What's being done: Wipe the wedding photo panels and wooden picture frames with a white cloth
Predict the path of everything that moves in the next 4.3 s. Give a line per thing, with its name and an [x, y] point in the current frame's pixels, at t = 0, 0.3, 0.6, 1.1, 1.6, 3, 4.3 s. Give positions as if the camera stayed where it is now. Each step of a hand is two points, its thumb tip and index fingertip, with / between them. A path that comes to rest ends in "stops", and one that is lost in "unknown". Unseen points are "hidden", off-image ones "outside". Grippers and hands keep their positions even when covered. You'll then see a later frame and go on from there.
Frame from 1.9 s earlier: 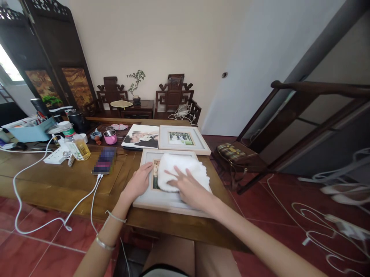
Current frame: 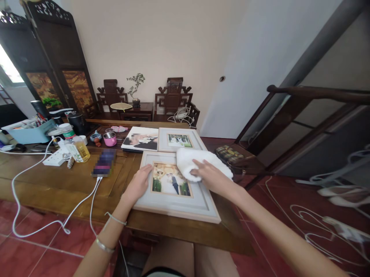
white cloth: [201, 165] [206, 195] [210, 149] [211, 194] [194, 158] [200, 204] [168, 166]
left hand: [144, 177]/[154, 168] [146, 176]/[154, 168] [145, 176]/[154, 168] [145, 177]/[155, 167] [145, 178]/[155, 169] [144, 177]/[155, 167] [149, 168]/[150, 158]
right hand: [211, 178]/[190, 176] [236, 214]/[205, 212] [212, 164]/[196, 159] [218, 216]/[192, 207] [193, 171]/[181, 163] [208, 231]/[178, 221] [164, 184]/[149, 178]

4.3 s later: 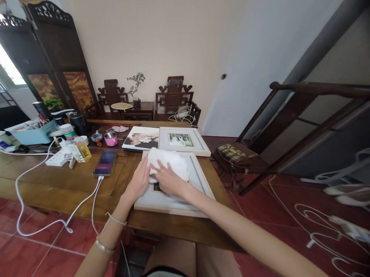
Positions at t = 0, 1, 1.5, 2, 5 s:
white cloth: [168, 165] [181, 165] [185, 202] [222, 188] [232, 207]
wooden frame with green garden wedding photo: [181, 140] [181, 140] [181, 140] [181, 140] [164, 185]
left hand: [149, 167]/[149, 157] [141, 164]/[145, 164] [146, 168]/[147, 168] [139, 169]/[137, 168] [124, 200]/[122, 197]
right hand: [164, 183]/[149, 178] [182, 177]/[164, 167] [213, 226]/[182, 227] [245, 214]/[225, 210] unknown

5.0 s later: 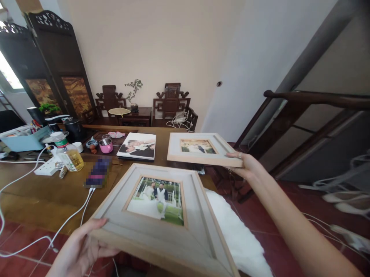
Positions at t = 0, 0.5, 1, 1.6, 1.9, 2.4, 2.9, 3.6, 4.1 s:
white cloth: [238, 235] [238, 235] [238, 235] [215, 224] [217, 211] [197, 186] [202, 185] [195, 183] [200, 195]
wooden frame with green garden wedding photo: [157, 202] [155, 198] [152, 195] [141, 195] [140, 201] [158, 203] [163, 199] [167, 198] [168, 198]

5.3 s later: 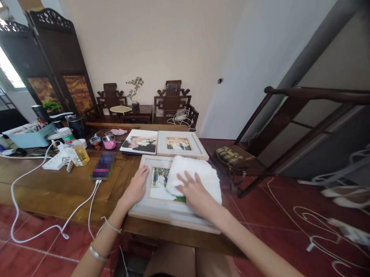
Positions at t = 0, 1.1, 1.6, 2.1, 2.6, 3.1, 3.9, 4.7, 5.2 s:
white cloth: [194, 178] [186, 210] [175, 168] [176, 196] [167, 180] [203, 179] [202, 167] [199, 164] [212, 215]
left hand: [141, 182]/[151, 170] [142, 182]/[151, 170] [143, 181]/[152, 169] [143, 181]/[152, 171] [148, 174]/[150, 163] [142, 184]/[153, 171] stops
right hand: [193, 195]/[176, 187] [193, 241]/[167, 232] [177, 183]/[159, 177] [184, 219]/[160, 213] [164, 203]/[149, 197] [214, 196]/[189, 189] [210, 182]/[188, 177] [200, 177]/[185, 169] [211, 238]/[186, 225]

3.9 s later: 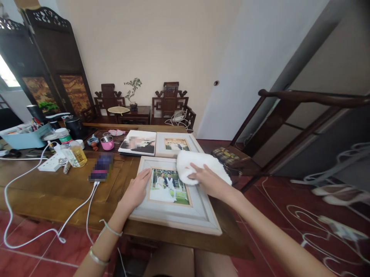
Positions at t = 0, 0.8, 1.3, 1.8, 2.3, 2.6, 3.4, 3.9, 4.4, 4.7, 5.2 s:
white cloth: [201, 168] [198, 165] [212, 216] [192, 163] [195, 207] [189, 164] [189, 181] [189, 180] [178, 176] [175, 171] [175, 190]
right hand: [210, 183]/[187, 178] [199, 178]/[184, 170] [212, 239]/[187, 226] [189, 175]/[177, 167] [200, 238]/[174, 224] [192, 180]/[174, 170] [193, 202]/[171, 192] [185, 199]/[170, 191] [182, 196]/[161, 187] [178, 189]/[160, 183] [183, 212]/[160, 206]

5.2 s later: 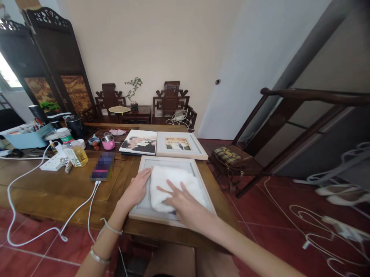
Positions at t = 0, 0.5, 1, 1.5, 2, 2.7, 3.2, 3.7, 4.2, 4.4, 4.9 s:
white cloth: [175, 189] [166, 170] [192, 198] [180, 163] [196, 163] [206, 189] [197, 177] [199, 195] [193, 176] [188, 167] [189, 206]
left hand: [144, 183]/[154, 172] [148, 175]/[149, 164] [148, 180]/[153, 171] [142, 185]/[155, 173] stops
right hand: [184, 211]/[160, 205] [163, 184]/[152, 183] [192, 215]/[179, 223] [185, 178]/[164, 171] [203, 172]/[187, 170] [203, 205]/[187, 199] [196, 192]/[180, 181] [205, 218]/[180, 210] [193, 193]/[175, 183] [188, 182]/[172, 175] [197, 235]/[169, 224]

